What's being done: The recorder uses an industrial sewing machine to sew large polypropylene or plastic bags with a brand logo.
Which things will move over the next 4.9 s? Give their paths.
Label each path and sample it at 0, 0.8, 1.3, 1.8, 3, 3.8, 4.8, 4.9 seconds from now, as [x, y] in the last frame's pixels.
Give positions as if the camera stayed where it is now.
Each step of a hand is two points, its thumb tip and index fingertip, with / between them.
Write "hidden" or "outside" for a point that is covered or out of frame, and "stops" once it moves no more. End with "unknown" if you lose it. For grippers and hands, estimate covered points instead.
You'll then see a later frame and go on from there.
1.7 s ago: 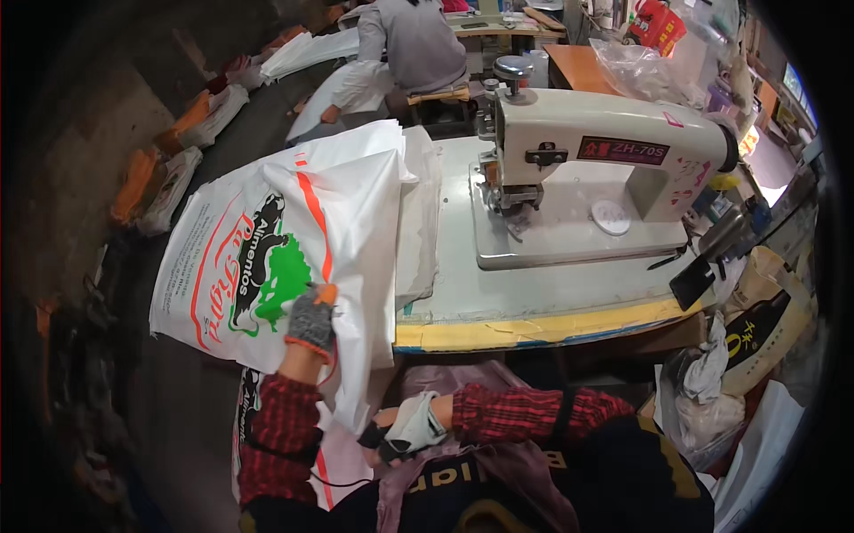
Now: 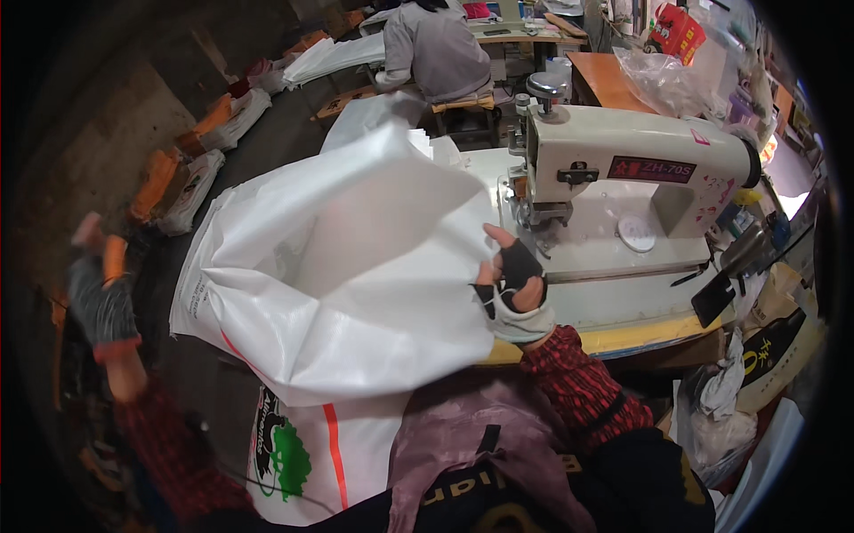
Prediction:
white woven bag with green and red logo: [340, 273] [396, 302] [406, 284] [441, 284] [436, 277] [432, 273] [428, 267] [428, 264]
left hand: [145, 254]/[146, 237] [375, 115]/[368, 106] [515, 233]/[502, 233] [425, 231]/[401, 226] [513, 457]/[515, 445] [481, 436]/[487, 431] [512, 397]/[513, 390] [518, 380]/[515, 375]
right hand: [491, 266]/[492, 232] [511, 328]/[505, 316] [546, 399]/[550, 378] [529, 318]/[533, 290] [525, 330]/[535, 294] [515, 320]/[524, 287] [528, 302]/[530, 305] [526, 302]/[527, 298]

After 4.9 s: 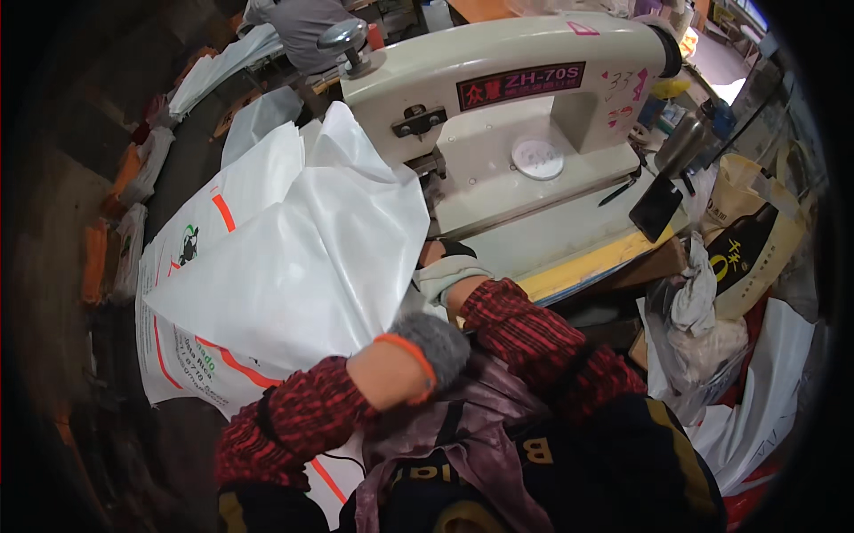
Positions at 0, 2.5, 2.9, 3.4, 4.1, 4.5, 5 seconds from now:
white woven bag with green and red logo: [300, 273] [272, 481] [300, 465] [307, 463] [316, 472] stops
white woven bag with green and red logo: [240, 193] [240, 193] [240, 193] [240, 193] [217, 291] [228, 298] [224, 301]
left hand: [434, 365]/[431, 358] outside outside [408, 527]/outside [290, 256]/[271, 261] [302, 302]/[305, 299] [319, 296]/[287, 282]
right hand: [424, 271]/[428, 264] [355, 366]/[355, 362] [385, 360]/[387, 347] [379, 376]/[381, 362] [405, 388]/[406, 378] [350, 300]/[365, 270] [342, 253]/[359, 204]

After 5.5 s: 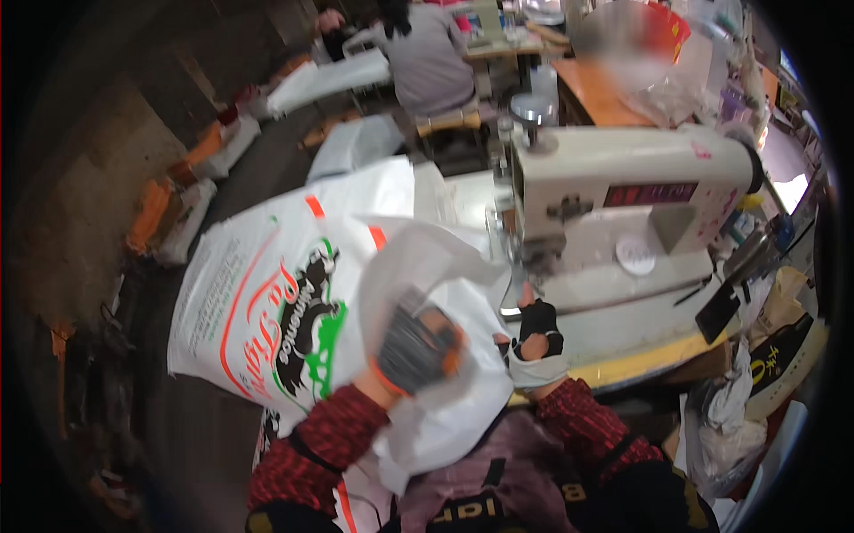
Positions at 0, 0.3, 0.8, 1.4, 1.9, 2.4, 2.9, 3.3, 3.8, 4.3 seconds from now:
white woven bag with green and red logo: [340, 313] [356, 329] [362, 347] [372, 346] [396, 360] [421, 332] [398, 324] [411, 293] [386, 339] [391, 321]
left hand: [454, 342]/[447, 336] [349, 321]/[326, 294] [347, 245]/[363, 247] [305, 197]/[317, 191] [484, 255]/[475, 246] [437, 292]/[427, 286] [539, 495]/[516, 492] [385, 350]/[383, 341] [482, 502]/[476, 495] [460, 449]/[465, 430]
right hand: [503, 339]/[532, 287] [486, 293]/[488, 260] [485, 299]/[483, 293] [480, 344]/[482, 332] [540, 432]/[535, 419] [511, 375]/[518, 354] [522, 385]/[515, 365] [513, 285]/[515, 299] [509, 392]/[514, 357] [514, 328]/[518, 330]

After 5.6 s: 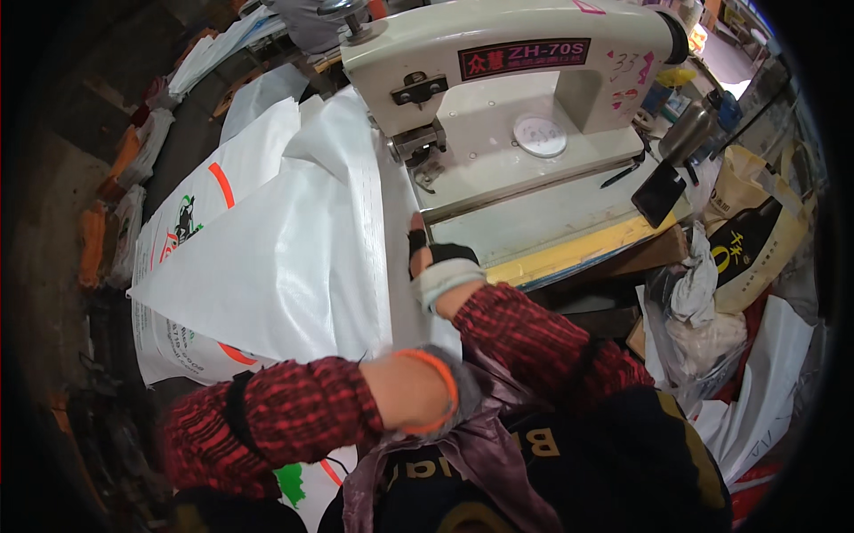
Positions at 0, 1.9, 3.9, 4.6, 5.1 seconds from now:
white woven bag with green and red logo: [294, 260] [230, 190] [176, 470] [285, 467] [304, 452]
left hand: [430, 413]/[430, 406] [369, 207]/[371, 201] outside/[181, 520] outside/[334, 527] [417, 525]/[404, 521]
right hand: [423, 260]/[429, 249] [426, 220]/[429, 235] [264, 39]/[268, 26] [381, 347]/[372, 333] [394, 319]/[392, 308]

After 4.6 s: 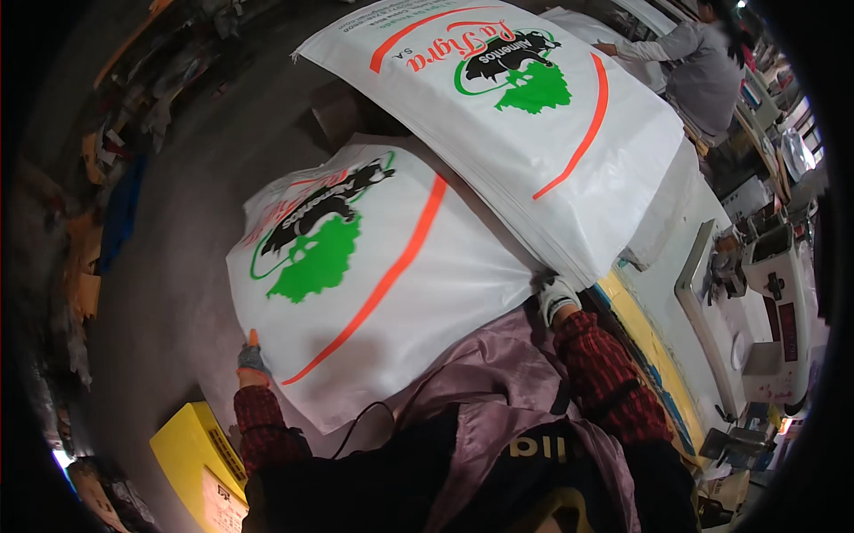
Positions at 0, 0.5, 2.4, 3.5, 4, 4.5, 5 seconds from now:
white woven bag with green and red logo: [374, 273] [384, 278] [450, 334] stops
white woven bag with green and red logo: [520, 107] [520, 107] [551, 102] [602, 185] [616, 224] [575, 231] [638, 204]
left hand: [253, 329]/[263, 331] [331, 419]/[324, 402] [631, 194]/[632, 155] [659, 297]/[650, 250] [721, 94]/[718, 112] [647, 256]/[647, 248] [621, 266]/[636, 289]
right hand: [535, 301]/[541, 285] [535, 291]/[539, 282] [530, 339]/[539, 318] [660, 293]/[665, 288] [660, 325]/[665, 314] [594, 390]/[604, 382] [657, 322]/[665, 308]

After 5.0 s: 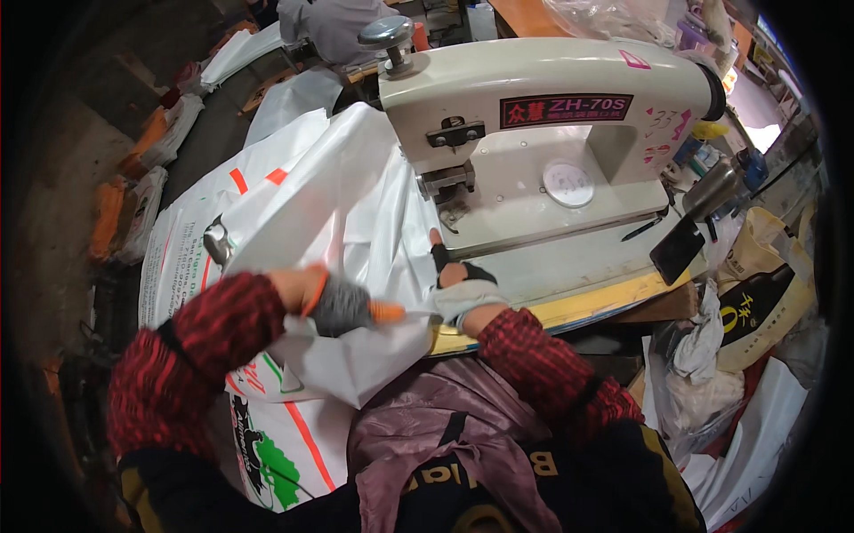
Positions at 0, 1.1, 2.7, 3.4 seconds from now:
white woven bag with green and red logo: [327, 253] [313, 280] [328, 250] [299, 267]
left hand: [339, 335]/[383, 317] [417, 442]/[429, 428] [342, 373]/[335, 349] [442, 373]/[444, 366]
right hand: [446, 295]/[449, 265] [439, 346]/[431, 299] [425, 303]/[457, 247] [432, 290]/[451, 289]

